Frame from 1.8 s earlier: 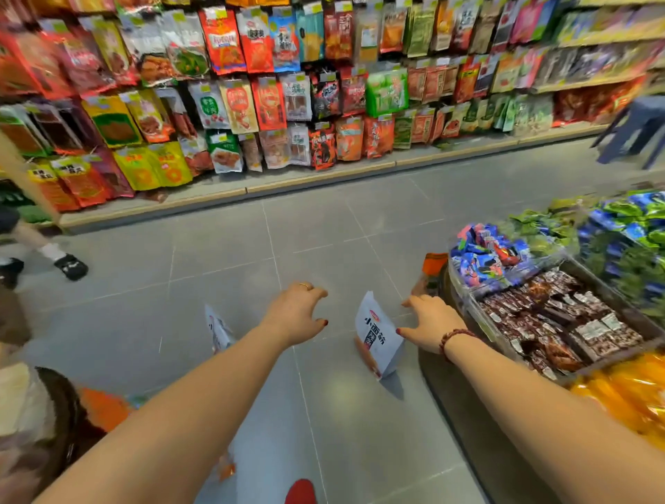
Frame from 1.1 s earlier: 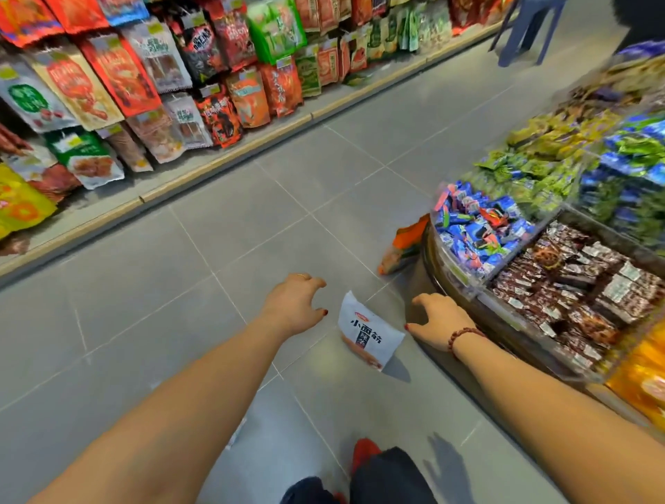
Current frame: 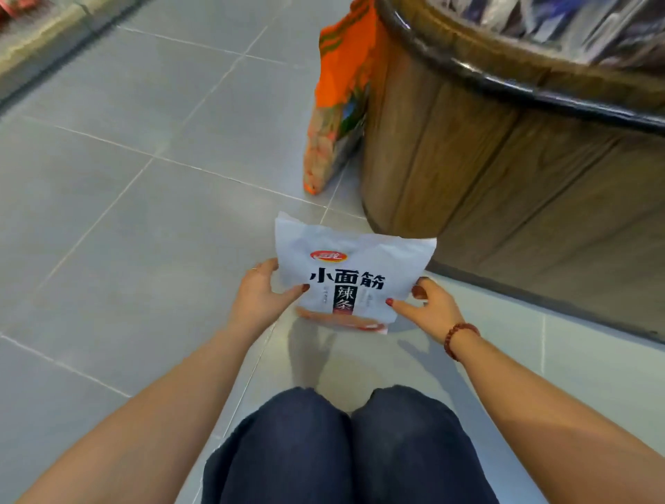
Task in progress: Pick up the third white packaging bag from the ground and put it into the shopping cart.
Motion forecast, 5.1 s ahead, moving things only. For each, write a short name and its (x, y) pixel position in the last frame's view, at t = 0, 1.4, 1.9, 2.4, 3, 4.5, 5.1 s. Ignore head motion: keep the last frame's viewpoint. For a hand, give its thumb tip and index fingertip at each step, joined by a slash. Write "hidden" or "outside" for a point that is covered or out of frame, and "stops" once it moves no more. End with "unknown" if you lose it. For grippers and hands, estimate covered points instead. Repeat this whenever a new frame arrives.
white spicy-strip snack bag: (350, 281) outside hidden hidden hidden hidden hidden
right hand: (389, 301)/(402, 287) outside unknown

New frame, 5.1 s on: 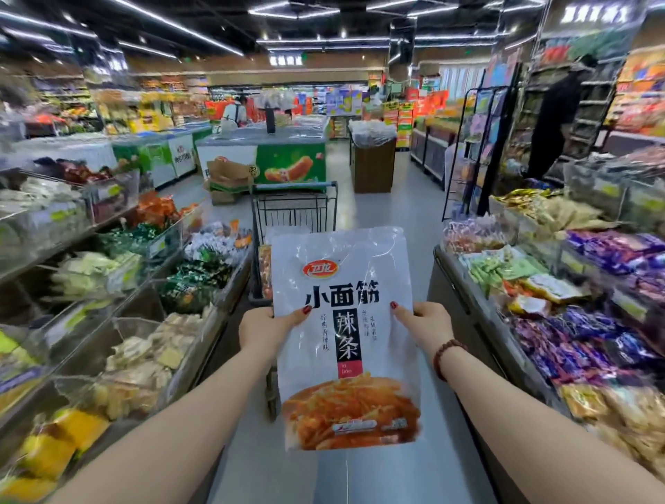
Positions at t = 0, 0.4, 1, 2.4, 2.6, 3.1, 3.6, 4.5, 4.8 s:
white spicy-strip snack bag: (345, 338) (352, 262) (338, 206) (308, 216) (310, 220) (319, 230) (322, 228) (326, 244) (326, 244)
left hand: (311, 309)/(298, 323) (330, 238)/(320, 249) (325, 189)/(318, 200) (307, 209)/(307, 213) (311, 214)/(309, 218) (311, 220)/(319, 228) (307, 217)/(312, 221) (309, 223)/(305, 225) (316, 229)/(303, 231)
right hand: (393, 304)/(405, 325) (385, 238)/(401, 247) (359, 190)/(371, 193) (311, 199)/(319, 202) (310, 201)/(309, 206) (315, 216)/(321, 211) (308, 208)/(314, 207) (308, 214)/(301, 216) (308, 223)/(294, 224)

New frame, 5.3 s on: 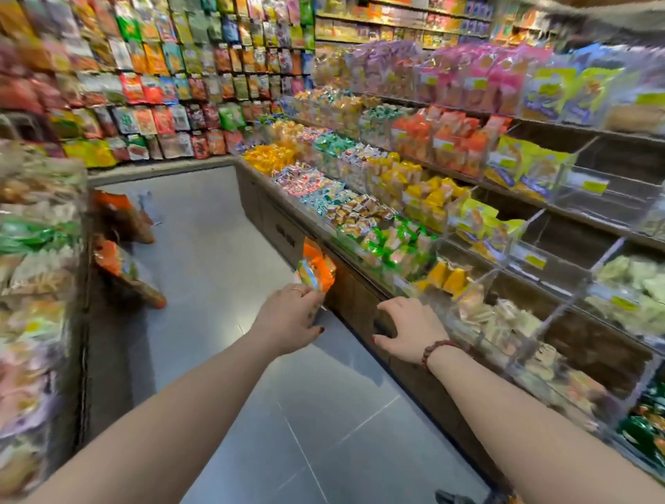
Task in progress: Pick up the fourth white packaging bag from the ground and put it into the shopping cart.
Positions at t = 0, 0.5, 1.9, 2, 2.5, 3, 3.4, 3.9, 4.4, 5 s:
left hand: (324, 327)/(322, 299) (241, 243)/(233, 226) (176, 143)/(170, 139) (173, 142)/(167, 137) (164, 134)/(157, 130) (159, 133)/(152, 130) (145, 135)/(138, 134) (132, 137)/(123, 136) (137, 144)/(129, 147) (143, 164)/(138, 168)
right hand: (369, 333)/(376, 300) (282, 242)/(285, 226) (198, 138)/(199, 134) (195, 137)/(196, 133) (181, 130)/(183, 127) (173, 126)/(173, 124) (157, 128)/(155, 126) (142, 132)/(137, 132) (133, 137)/(126, 139) (132, 159)/(126, 162)

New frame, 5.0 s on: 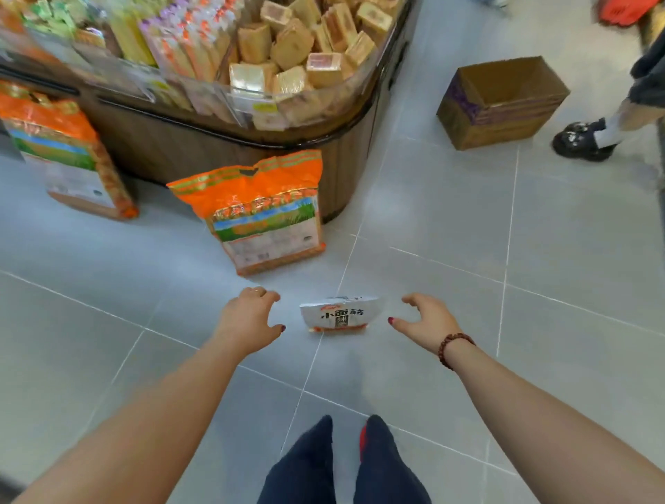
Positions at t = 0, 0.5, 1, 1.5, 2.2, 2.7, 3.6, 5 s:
white spicy-strip snack bag: (341, 315) (341, 315) (342, 306) (330, 285) (124, 163) hidden outside outside
left hand: (285, 322)/(277, 293) (311, 331)/(301, 315) (314, 308)/(307, 316) (300, 281)/(290, 288) outside unknown
right hand: (389, 318)/(402, 301) (367, 321)/(375, 314) (369, 303)/(382, 314) (362, 270)/(372, 284) (197, 61)/(212, 91) unknown

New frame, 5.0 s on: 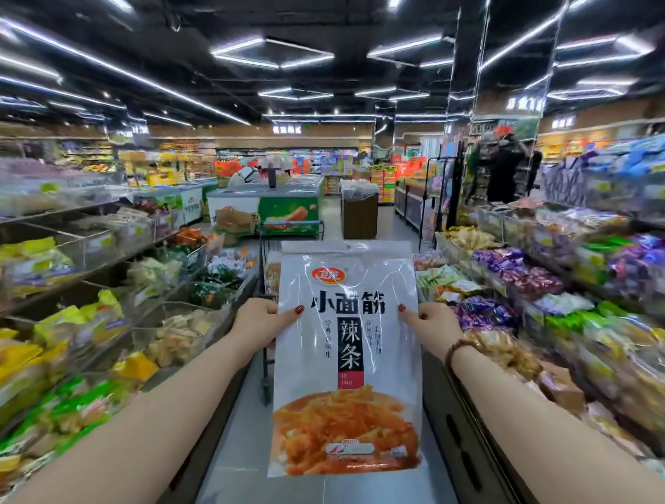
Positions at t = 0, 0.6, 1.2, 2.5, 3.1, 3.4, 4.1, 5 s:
white spicy-strip snack bag: (348, 356) (352, 293) (331, 263) (269, 286) (275, 307) (278, 309) (288, 323) (294, 323)
left hand: (304, 308)/(281, 333) (326, 246)/(312, 250) (319, 224)/(316, 229) (288, 234)/(288, 239) (298, 255)/(299, 259) (298, 257)/(298, 262) (299, 265)/(300, 270) (302, 262)/(302, 264)
right hand: (401, 306)/(423, 324) (376, 245)/(386, 251) (351, 222)/(357, 228) (296, 228)/(304, 229) (301, 245)/(309, 243) (299, 241)/(304, 241) (304, 257)/(306, 260) (305, 255)/(303, 257)

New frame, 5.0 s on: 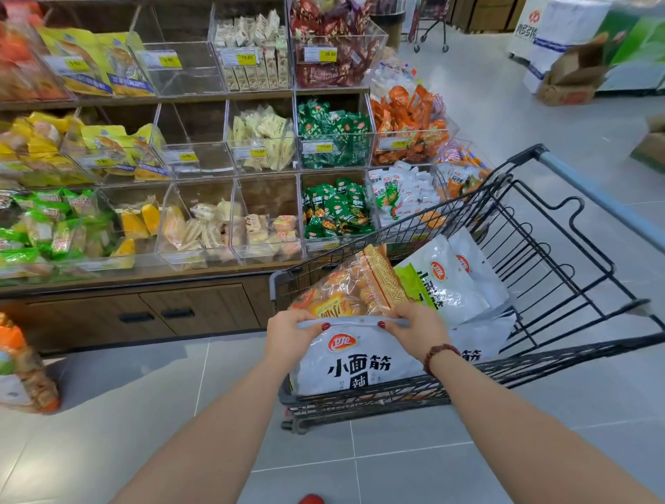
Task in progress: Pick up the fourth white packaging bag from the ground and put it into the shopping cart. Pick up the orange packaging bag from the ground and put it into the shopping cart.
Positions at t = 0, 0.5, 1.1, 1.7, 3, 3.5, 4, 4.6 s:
large orange snack bag: (21, 369) (21, 369) (21, 369) (21, 369) (21, 369) (21, 369) (21, 369) (26, 348)
left hand: (326, 324)/(321, 325) (311, 317)/(314, 320) outside outside outside outside outside outside
right hand: (381, 319)/(387, 317) (378, 316)/(377, 313) (111, 321)/(128, 285) outside outside outside outside (14, 373)/(44, 361)

